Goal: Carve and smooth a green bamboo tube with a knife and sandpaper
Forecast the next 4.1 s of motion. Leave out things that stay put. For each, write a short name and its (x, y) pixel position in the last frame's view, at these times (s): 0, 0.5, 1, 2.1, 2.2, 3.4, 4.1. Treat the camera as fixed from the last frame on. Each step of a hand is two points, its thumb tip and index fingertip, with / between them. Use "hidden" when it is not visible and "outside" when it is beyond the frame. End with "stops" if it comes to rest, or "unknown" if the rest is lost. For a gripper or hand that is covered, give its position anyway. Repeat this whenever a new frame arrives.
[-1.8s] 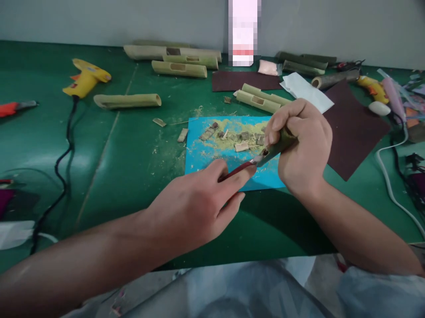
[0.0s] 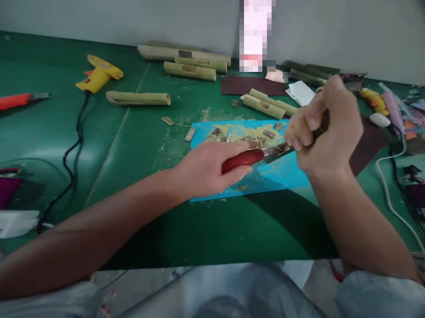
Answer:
red-handled carving knife: (246, 159) (231, 133) hidden (211, 117) (210, 116) (223, 155) (235, 154)
green bamboo tube with a slot: (296, 141) (291, 143) hidden (273, 133) (271, 133) (270, 138) (279, 145)
left hand: (246, 166)/(254, 146) (248, 146)/(245, 140) unknown
right hand: (358, 55)/(317, 126) (374, 83)/(316, 125) (343, 71)/(333, 81) (261, 130)/(260, 120) (260, 132)/(261, 121) (276, 110)/(270, 120) (281, 111)/(274, 108)

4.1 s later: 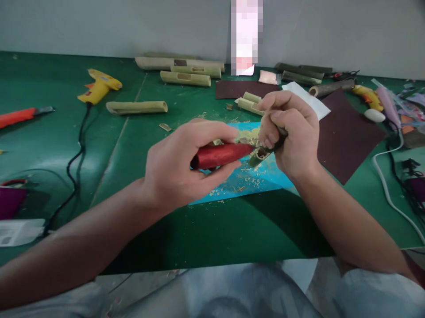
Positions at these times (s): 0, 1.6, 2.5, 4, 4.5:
red-handled carving knife: (226, 155) (227, 149) hidden (237, 171) (232, 165)
left hand: (242, 163)/(246, 146) (234, 140)/(233, 145) unknown
right hand: (270, 112)/(262, 110) (257, 121)/(252, 127) (261, 124)/(254, 128) (265, 113)/(267, 132) (268, 116)/(268, 132)

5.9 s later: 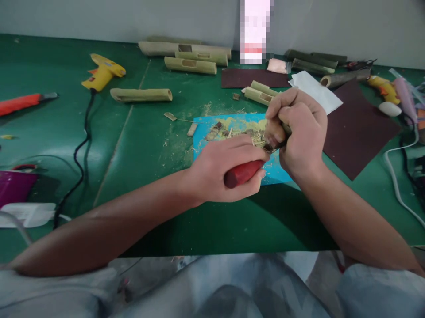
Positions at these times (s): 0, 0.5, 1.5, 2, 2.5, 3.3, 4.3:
red-handled carving knife: (246, 170) (230, 143) (235, 150) (236, 158) (234, 147) (233, 150) (246, 156)
green bamboo tube with a slot: (282, 135) (281, 139) (281, 141) (284, 138) (281, 139) (280, 140) (272, 137)
left hand: (260, 173)/(268, 166) (251, 139)/(248, 141) (242, 142)/(245, 144) (246, 146)/(247, 145) (245, 141)/(244, 142) (252, 157)/(258, 146) (250, 178)/(256, 171)
right hand: (278, 111)/(277, 119) (274, 107)/(276, 122) (273, 118)/(278, 127) (281, 101)/(285, 122) (279, 113)/(281, 124) (275, 114)/(278, 122) (265, 106)/(258, 102)

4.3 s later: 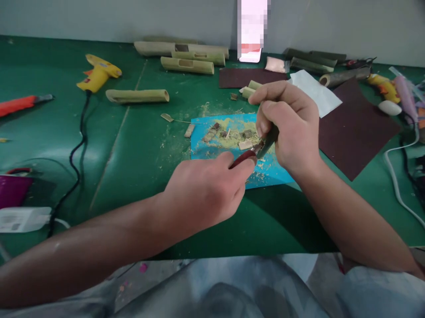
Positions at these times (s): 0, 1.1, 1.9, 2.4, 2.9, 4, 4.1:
red-handled carving knife: (244, 158) (235, 150) (233, 155) (232, 142) (231, 134) (227, 132) (225, 132)
left hand: (247, 180)/(254, 174) (231, 154)/(244, 149) (238, 162)/(244, 147) (244, 149)/(242, 136) (244, 140)/(239, 131) (238, 135)/(242, 126) (237, 135)/(238, 126)
right hand: (262, 107)/(254, 103) (275, 106)/(274, 115) (273, 103)/(271, 113) (267, 101)/(268, 115) (265, 104)/(265, 118) (265, 115)/(259, 115) (264, 115)/(258, 114)

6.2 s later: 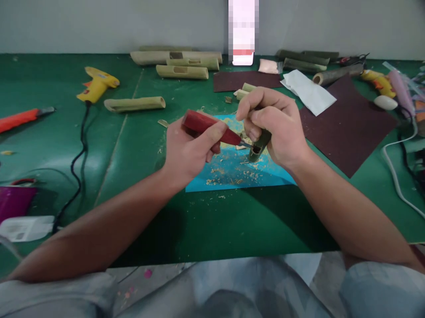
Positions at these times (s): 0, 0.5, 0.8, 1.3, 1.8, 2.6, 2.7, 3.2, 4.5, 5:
red-handled carving knife: (215, 130) (211, 159) (236, 183) (241, 177) (232, 178) (228, 170) (227, 169) (236, 178) (235, 176) (233, 170)
green bamboo tube with a slot: (262, 140) (263, 140) (263, 139) (264, 140) (267, 139) (270, 139) (271, 138) (267, 139) (268, 139) (272, 138)
left hand: (227, 123)/(223, 129) (234, 170)/(239, 152) (248, 194)/(253, 183) (247, 180)/(255, 167) (242, 180)/(251, 168) (236, 174)/(245, 160) (236, 174)/(246, 159) (244, 179)/(252, 165) (243, 177)/(250, 165) (247, 176)/(252, 162)
right hand: (249, 118)/(244, 119) (249, 117)/(242, 122) (250, 112)/(243, 118) (253, 112)/(247, 119) (257, 107)/(253, 116) (265, 106)/(263, 117) (265, 105)/(263, 116) (264, 107)/(258, 114) (265, 105)/(263, 118) (271, 104)/(269, 117)

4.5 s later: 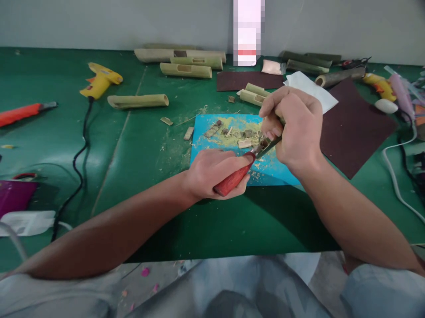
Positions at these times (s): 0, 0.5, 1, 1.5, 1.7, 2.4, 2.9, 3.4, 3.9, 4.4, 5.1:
red-handled carving knife: (238, 175) (237, 169) (227, 140) (234, 149) (234, 152) (231, 155) (236, 165) (230, 166) (218, 152) (220, 149) (225, 147)
left hand: (246, 175)/(253, 164) (250, 175)/(256, 161) (236, 132)/(236, 132) (236, 140)/(235, 144) (239, 161)/(238, 147) (243, 158)/(254, 143) (252, 168)/(264, 162) (249, 170)/(262, 159) (231, 144)/(238, 147) (229, 139)/(234, 140) (232, 140)/(233, 142)
right hand: (271, 105)/(269, 118) (276, 104)/(275, 117) (268, 116)/(269, 126) (269, 121)/(268, 128) (268, 120)/(266, 127) (267, 107)/(264, 117) (262, 114)/(260, 122) (265, 113)/(263, 120) (265, 113)/(262, 121) (260, 100)/(260, 120) (264, 115)/(263, 121)

